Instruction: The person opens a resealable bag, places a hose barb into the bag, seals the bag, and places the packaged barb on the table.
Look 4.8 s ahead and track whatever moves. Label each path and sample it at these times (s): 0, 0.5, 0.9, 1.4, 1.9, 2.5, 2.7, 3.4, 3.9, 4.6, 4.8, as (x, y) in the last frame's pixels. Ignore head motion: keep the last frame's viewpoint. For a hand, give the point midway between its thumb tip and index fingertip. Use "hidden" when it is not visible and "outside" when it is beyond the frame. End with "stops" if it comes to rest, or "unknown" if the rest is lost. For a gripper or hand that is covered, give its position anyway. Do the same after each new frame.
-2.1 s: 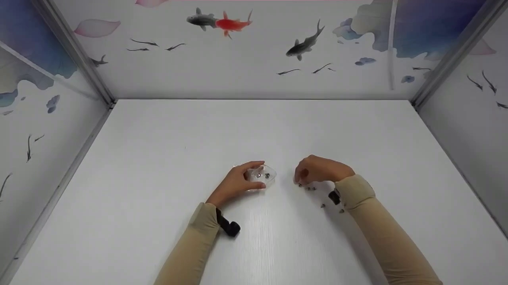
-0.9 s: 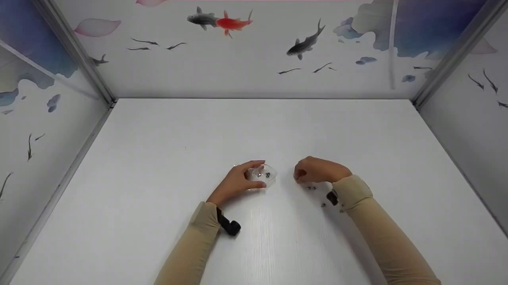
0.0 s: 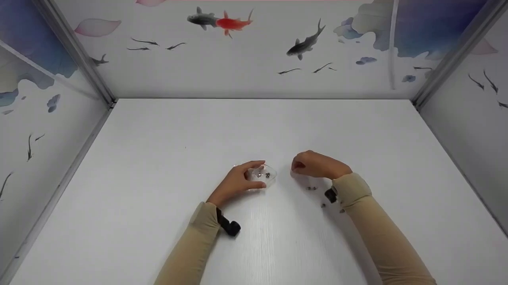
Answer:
small metal hose barb: (292, 171) (285, 165) (277, 165) (270, 166) hidden hidden hidden hidden hidden hidden hidden
right hand: (298, 173) (289, 167) (280, 166) (275, 168) (273, 169) (281, 169) (287, 170) (307, 176) (316, 183) (318, 189) (317, 190)

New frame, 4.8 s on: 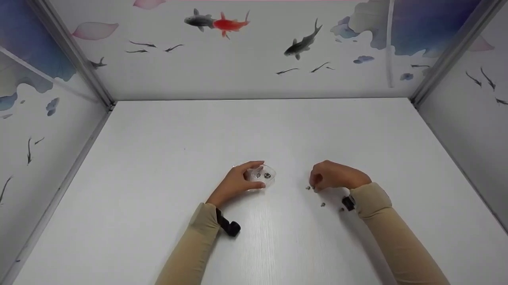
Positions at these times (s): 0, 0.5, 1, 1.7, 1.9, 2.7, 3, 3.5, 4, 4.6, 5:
small metal hose barb: (314, 188) (313, 187) (309, 183) (291, 173) (283, 172) (268, 169) hidden hidden hidden hidden hidden
right hand: (317, 189) (315, 188) (314, 184) (295, 174) (287, 172) (272, 171) (273, 171) (283, 172) (298, 176) (308, 183) (311, 188)

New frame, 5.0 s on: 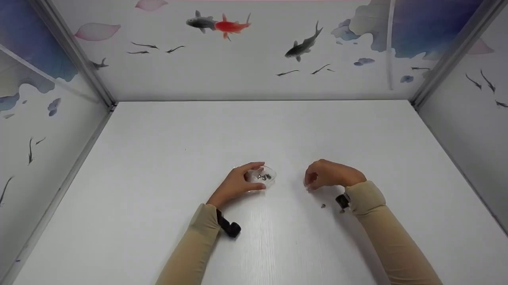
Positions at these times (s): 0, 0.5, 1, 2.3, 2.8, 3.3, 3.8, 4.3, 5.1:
small metal hose barb: (308, 189) (308, 189) (306, 188) (290, 174) (277, 171) (270, 170) hidden hidden hidden
right hand: (311, 190) (311, 189) (311, 188) (295, 176) (281, 173) (274, 172) (273, 172) (281, 171) (311, 171)

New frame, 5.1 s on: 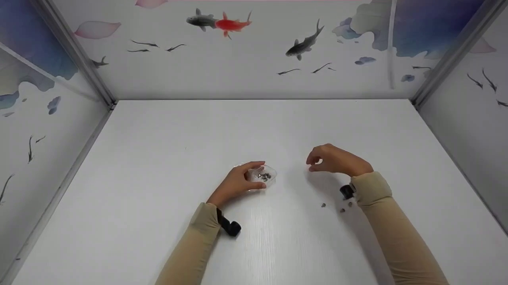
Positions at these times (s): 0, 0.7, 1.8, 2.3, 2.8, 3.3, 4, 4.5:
small metal hose barb: hidden (345, 198) (344, 197) (339, 194) (336, 191) (330, 183) (306, 173) (284, 169)
right hand: (312, 170) (333, 177) (348, 198) (343, 193) (340, 192) (334, 185) (311, 175) (288, 172)

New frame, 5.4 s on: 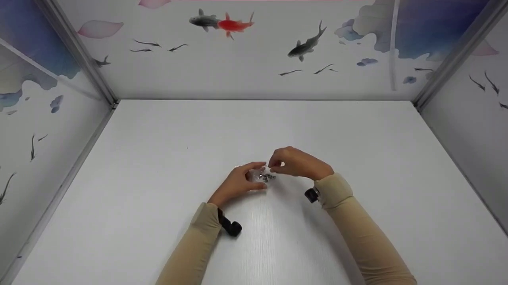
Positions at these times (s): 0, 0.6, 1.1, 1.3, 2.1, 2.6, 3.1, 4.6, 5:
small metal hose barb: (325, 206) (325, 206) (325, 206) (325, 206) (325, 206) (323, 206) (320, 202) (301, 185) (288, 179)
right hand: (275, 172) (288, 175) (308, 181) (314, 185) (328, 205) (327, 206) (325, 205) (306, 187) (294, 181)

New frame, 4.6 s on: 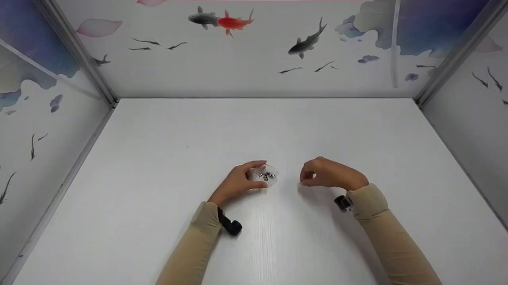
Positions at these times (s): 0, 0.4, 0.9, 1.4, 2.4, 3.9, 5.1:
small metal hose barb: (301, 184) (288, 178) (272, 175) (267, 174) hidden hidden hidden
small metal hose barb: (352, 204) (352, 204) (352, 204) (352, 204) (352, 204) (352, 204) (342, 196)
right hand: (306, 186) (294, 180) (278, 177) (272, 175) (289, 176) (352, 201) (346, 197)

